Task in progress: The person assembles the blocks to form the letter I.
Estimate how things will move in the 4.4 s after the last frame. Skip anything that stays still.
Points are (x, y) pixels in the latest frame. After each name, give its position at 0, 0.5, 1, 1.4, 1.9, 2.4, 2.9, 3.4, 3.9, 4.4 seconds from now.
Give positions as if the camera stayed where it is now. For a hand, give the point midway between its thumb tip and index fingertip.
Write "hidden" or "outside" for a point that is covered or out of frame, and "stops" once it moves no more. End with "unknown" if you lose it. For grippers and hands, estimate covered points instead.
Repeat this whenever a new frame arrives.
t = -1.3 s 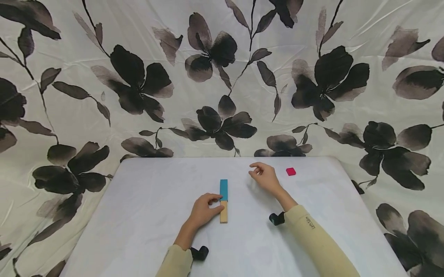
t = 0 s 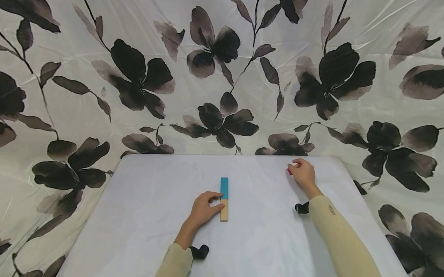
small red cube block: (290, 172) (292, 171) (292, 170) (292, 171) (291, 169) (282, 166) (271, 165) (259, 165) (250, 164) (244, 166)
right hand: (284, 163) (287, 168) (286, 170) (286, 172) (285, 169) (275, 166) (264, 165) (253, 164) (244, 163) (238, 165)

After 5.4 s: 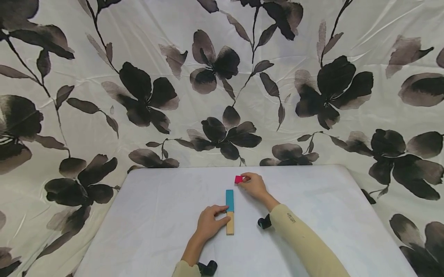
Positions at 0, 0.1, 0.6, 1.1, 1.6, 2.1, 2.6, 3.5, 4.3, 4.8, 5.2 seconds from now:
small red cube block: (239, 179) (238, 180) (235, 181) (233, 182) (231, 183) stops
right hand: (233, 179) (233, 179) (230, 180) (227, 181) stops

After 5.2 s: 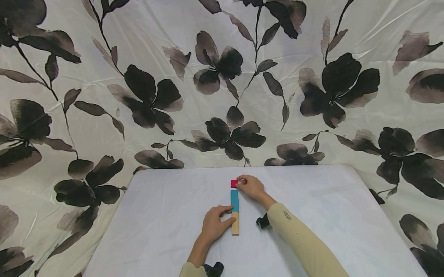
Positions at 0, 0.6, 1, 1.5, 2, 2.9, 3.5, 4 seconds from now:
right hand: (230, 181) (230, 181) (230, 181) (230, 181) (230, 181) (232, 179) (237, 182) (242, 190)

